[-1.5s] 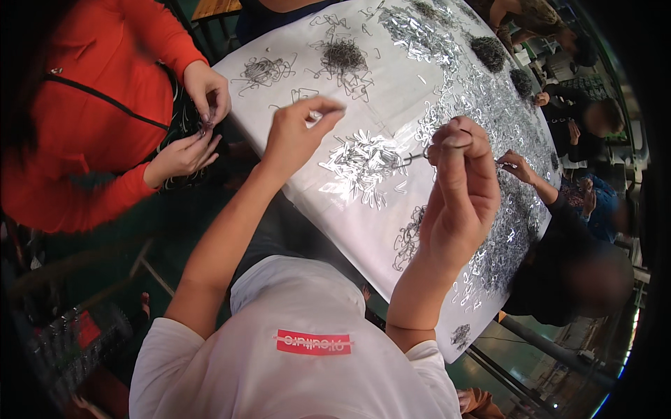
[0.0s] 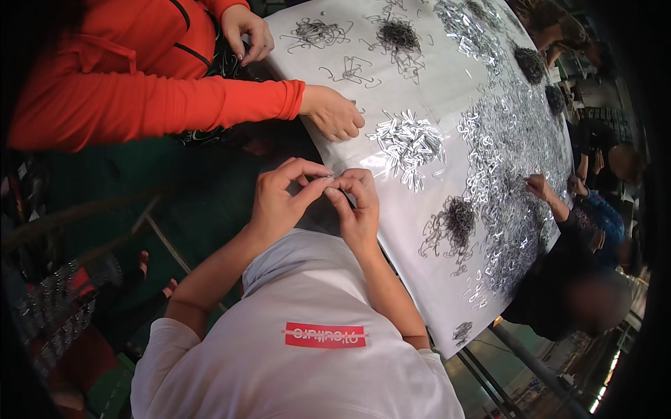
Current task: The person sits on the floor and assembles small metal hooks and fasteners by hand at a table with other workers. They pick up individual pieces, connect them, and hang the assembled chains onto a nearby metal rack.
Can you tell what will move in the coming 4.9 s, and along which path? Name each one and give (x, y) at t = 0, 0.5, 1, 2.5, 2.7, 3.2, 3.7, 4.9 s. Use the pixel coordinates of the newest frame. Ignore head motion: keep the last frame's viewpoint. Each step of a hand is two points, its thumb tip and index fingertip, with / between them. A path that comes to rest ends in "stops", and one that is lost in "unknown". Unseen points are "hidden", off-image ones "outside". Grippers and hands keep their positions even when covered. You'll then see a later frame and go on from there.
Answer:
chain of linked metal hooks and fasteners: (332, 180) (326, 181) (335, 185) (360, 198) (358, 193) (350, 181) (339, 185) (346, 186)
dark wire hook: hidden (345, 117) (345, 117) (345, 117) (345, 117) (345, 117) (350, 132) (377, 141)
dark wire hook: hidden (373, 83) (371, 130) hidden hidden hidden hidden hidden
flat silver fastener: hidden hidden hidden (379, 145) (371, 170) hidden hidden hidden
left hand: (324, 182)/(323, 172) (323, 186)/(323, 178) (330, 187)/(332, 181) (374, 153)/(375, 144) (367, 173)/(367, 168) (346, 184)/(348, 176) (335, 190)/(335, 183) (342, 191)/(342, 184)
right hand: (328, 191)/(331, 185) (380, 88)/(380, 83) (373, 125)/(372, 126) (366, 204)/(381, 204) (364, 198)/(379, 197) (366, 172)/(368, 168) (364, 128)/(361, 121) (382, 146)/(384, 139)

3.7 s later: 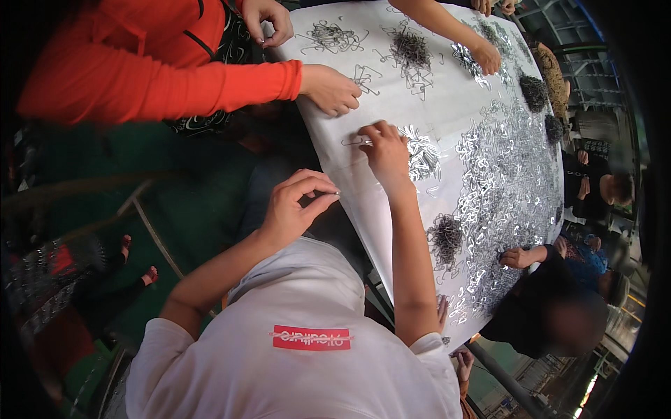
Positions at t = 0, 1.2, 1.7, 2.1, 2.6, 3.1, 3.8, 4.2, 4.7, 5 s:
chain of linked metal hooks and fasteners: (337, 194) (343, 196) (346, 197) (346, 194) (342, 195) (350, 208) (363, 213) (363, 214) (364, 203) (362, 197)
dark wire hook: (351, 142) (377, 154) (366, 152) (363, 151) (361, 163) (362, 206) hidden hidden hidden hidden
flat silver fastener: hidden hidden hidden hidden hidden hidden hidden (383, 139) (371, 192) (367, 191)
left hand: (331, 198)/(333, 192) (338, 200)/(339, 193) (343, 202)/(343, 194) (342, 199)/(342, 191) (341, 199)/(340, 194) (343, 210)/(348, 202) (372, 151)/(372, 146) (384, 141)/(384, 135) (366, 196)/(365, 189) (360, 197)/(361, 189)
right hand: (365, 141)/(363, 133) (380, 159)/(382, 153) (371, 173)/(373, 149) (366, 169)/(372, 145) (365, 165)/(365, 165) (365, 211)/(363, 204) (367, 219)/(371, 219) (366, 219)/(370, 218) (360, 208)/(363, 210) (354, 205)/(358, 204)

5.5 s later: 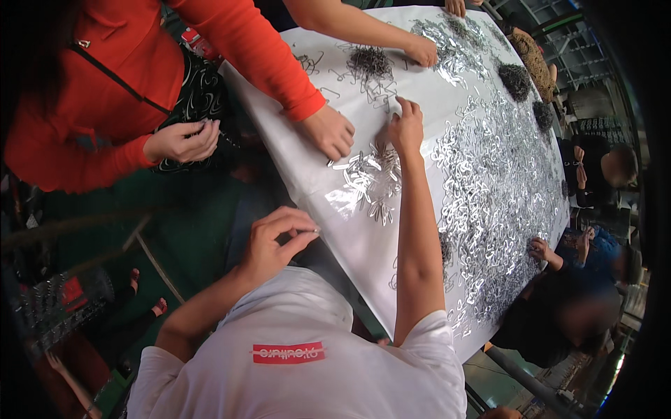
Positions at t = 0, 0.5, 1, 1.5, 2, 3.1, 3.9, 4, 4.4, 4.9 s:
dark wire hook: hidden hidden (331, 122) (338, 179) (330, 223) hidden hidden hidden hidden hidden
flat silver fastener: hidden hidden hidden hidden hidden (335, 172) (330, 214) (329, 221) (325, 223) hidden
left hand: (312, 235)/(313, 228) (307, 237)/(310, 230) (303, 240)/(304, 232) (310, 236)/(311, 228) (313, 234)/(316, 225) (332, 175)/(334, 164) (323, 215)/(329, 207) (322, 220)/(327, 211) (315, 232)/(318, 222) (304, 238)/(308, 231)
right hand: (393, 111)/(394, 100) (384, 112)/(382, 110) (337, 128)/(337, 121) (341, 187)/(342, 183) (330, 230)/(331, 226) (321, 239)/(325, 237) (321, 237)/(325, 237) (321, 237)/(325, 235) (327, 230)/(331, 225) (334, 131)/(343, 132)

